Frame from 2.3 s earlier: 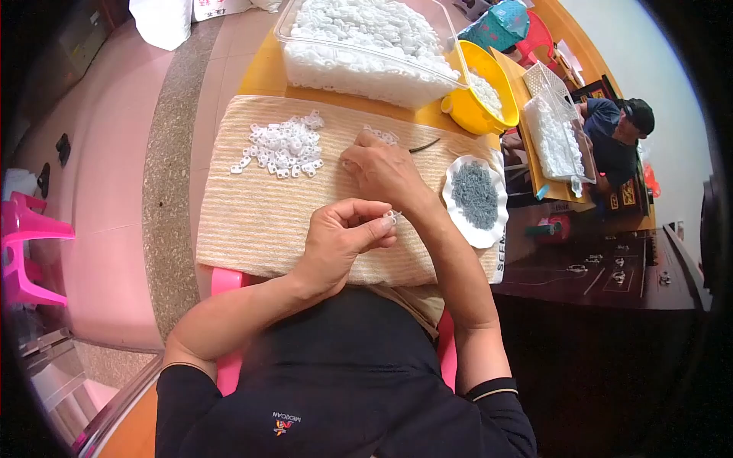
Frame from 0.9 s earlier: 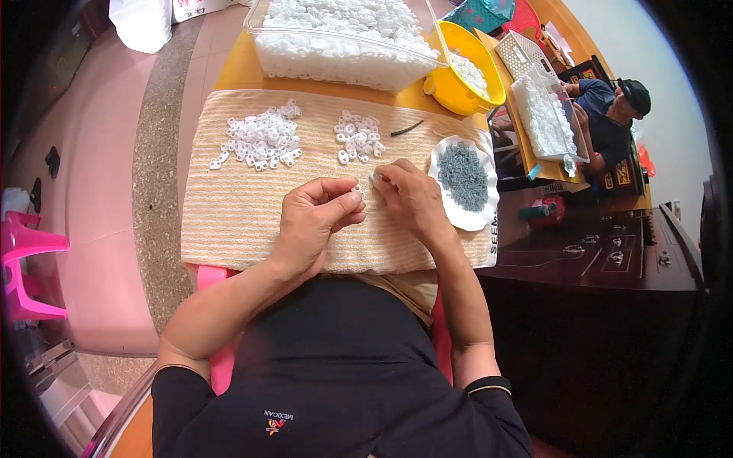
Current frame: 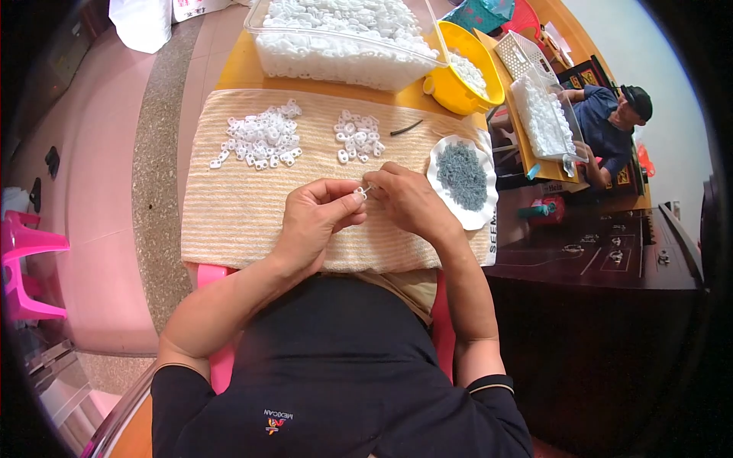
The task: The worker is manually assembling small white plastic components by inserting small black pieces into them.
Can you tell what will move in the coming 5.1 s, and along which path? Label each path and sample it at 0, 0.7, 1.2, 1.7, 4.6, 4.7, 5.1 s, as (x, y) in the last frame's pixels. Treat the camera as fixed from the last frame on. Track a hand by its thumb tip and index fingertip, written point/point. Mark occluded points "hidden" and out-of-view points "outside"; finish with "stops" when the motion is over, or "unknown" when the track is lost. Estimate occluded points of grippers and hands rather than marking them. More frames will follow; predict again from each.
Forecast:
small white plastic cord-lock plunger: (361, 192) (362, 197) (365, 201) (367, 203) (367, 209) stops
white oval plastic cord-lock shell: hidden (381, 189) (379, 194) (380, 197) (375, 207) stops
left hand: (356, 195)/(356, 188) (358, 198)/(360, 193) (362, 202)/(363, 198) (363, 204)/(364, 198) (365, 209)/(365, 205) stops
right hand: (381, 192)/(376, 185) (380, 200)/(375, 181) (381, 204)/(373, 185) (382, 206)/(375, 187) (379, 217)/(368, 198) stops

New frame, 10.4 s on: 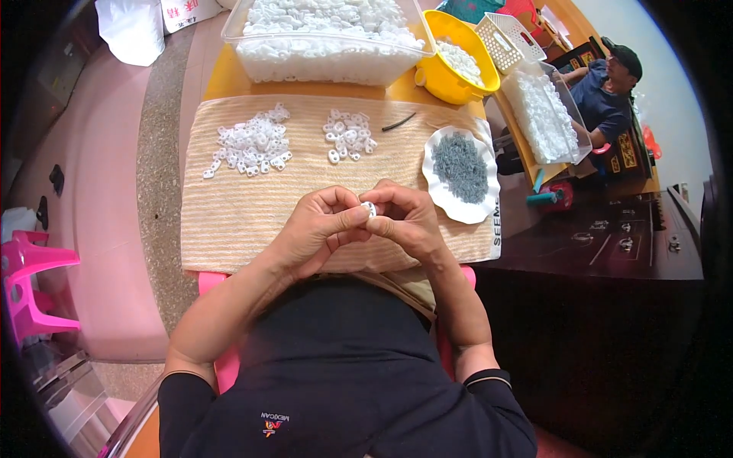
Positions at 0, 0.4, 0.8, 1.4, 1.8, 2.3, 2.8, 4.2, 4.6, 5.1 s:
white oval plastic cord-lock shell: (369, 210) (370, 214) (371, 217) (519, 71) hidden hidden hidden hidden hidden hidden
small white plastic cord-lock plunger: hidden hidden hidden hidden hidden hidden (346, 151) (342, 188) (367, 211) (368, 210)
left hand: (362, 208)/(358, 210) (363, 212)/(359, 215) (364, 217)/(361, 218) (358, 204)/(362, 207) (362, 207)/(363, 209) (363, 206)/(362, 208) (352, 195)/(352, 196) (331, 182)/(343, 188) (357, 202)/(361, 197) (363, 214)/(367, 203)
right hand: (367, 224)/(359, 203) (368, 228)/(362, 207) (369, 232)/(362, 209) (504, 76)/(514, 71) (383, 134)/(384, 121) (343, 164)/(344, 156) (355, 155)/(355, 153) (349, 185)/(349, 182) (371, 202)/(363, 199) (408, 200)/(406, 195)

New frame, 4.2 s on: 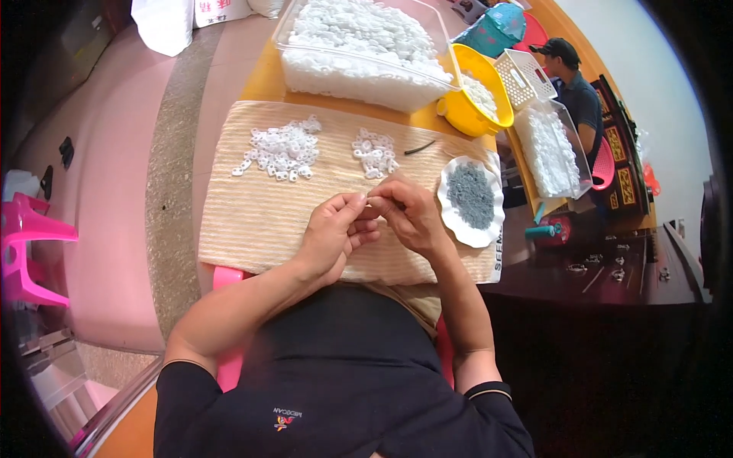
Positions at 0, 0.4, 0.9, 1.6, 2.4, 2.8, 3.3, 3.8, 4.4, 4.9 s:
small white plastic cord-lock plunger: (368, 203) (389, 226) (390, 225) (385, 224) (385, 227) (384, 226) (385, 227) (385, 228) (395, 239) (394, 246)
small dark metal spring: hidden hidden hidden hidden hidden hidden hidden (445, 224) (399, 240) hidden
left hand: (359, 195)/(368, 202) (382, 217)/(386, 213) (386, 228)/(390, 219) (384, 227)/(385, 221) (385, 229)/(385, 222) (385, 229)/(383, 223) (385, 229)/(384, 223) (385, 229)/(383, 223) (390, 238)/(393, 234) (392, 246)/(391, 243)
right hand: (375, 201)/(375, 198) (394, 218)/(387, 215) (425, 220)/(424, 215) (465, 222)/(459, 215) (466, 225)/(461, 220) (464, 223)/(462, 218) (454, 220)/(456, 216) (445, 225)/(450, 221) (409, 243)/(413, 239) (399, 256)/(404, 250)

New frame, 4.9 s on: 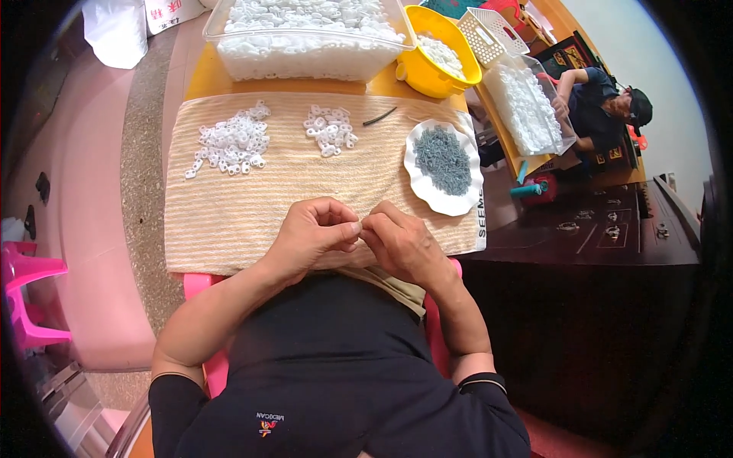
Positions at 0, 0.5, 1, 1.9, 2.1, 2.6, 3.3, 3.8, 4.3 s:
small white plastic cord-lock plunger: (360, 226) (356, 225) (358, 217) (354, 215) stops
left hand: (357, 225)/(356, 222) (354, 223)/(352, 220) (354, 216)/(351, 213) (349, 212)/(348, 211) (348, 208)/(352, 204) stops
right hand: (368, 234)/(372, 228) (364, 233)/(368, 226) (363, 219)/(366, 218) (361, 219)/(360, 216) (366, 212)/(362, 210) (364, 213)/(360, 210) (363, 212)/(359, 210) stops

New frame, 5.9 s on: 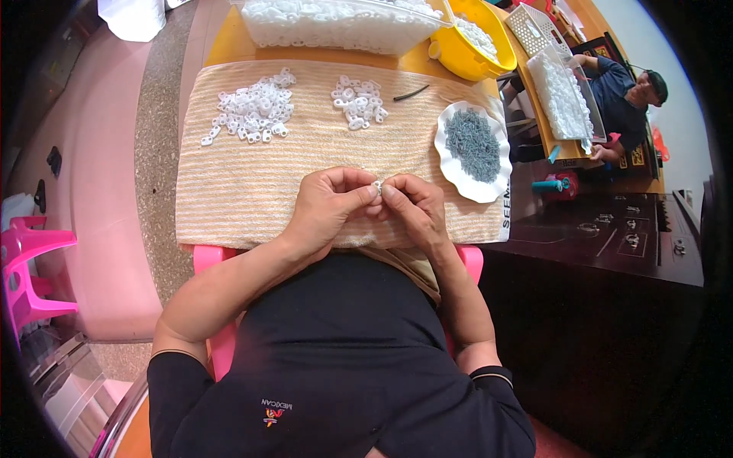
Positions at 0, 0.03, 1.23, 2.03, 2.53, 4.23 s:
small white plastic cord-lock plunger: (377, 187) (377, 186) hidden (361, 166) (364, 169) (370, 175)
small dark metal spring: (381, 185) (381, 185) hidden (368, 162) (371, 167) (377, 172)
white oval plastic cord-lock shell: hidden hidden (359, 125) (381, 150) (383, 164) (384, 170)
right hand: (387, 188)/(378, 196) (387, 188)/(379, 196) (368, 132)/(364, 121) (382, 157)/(376, 144) (383, 175)/(378, 155) (388, 180)/(380, 159)

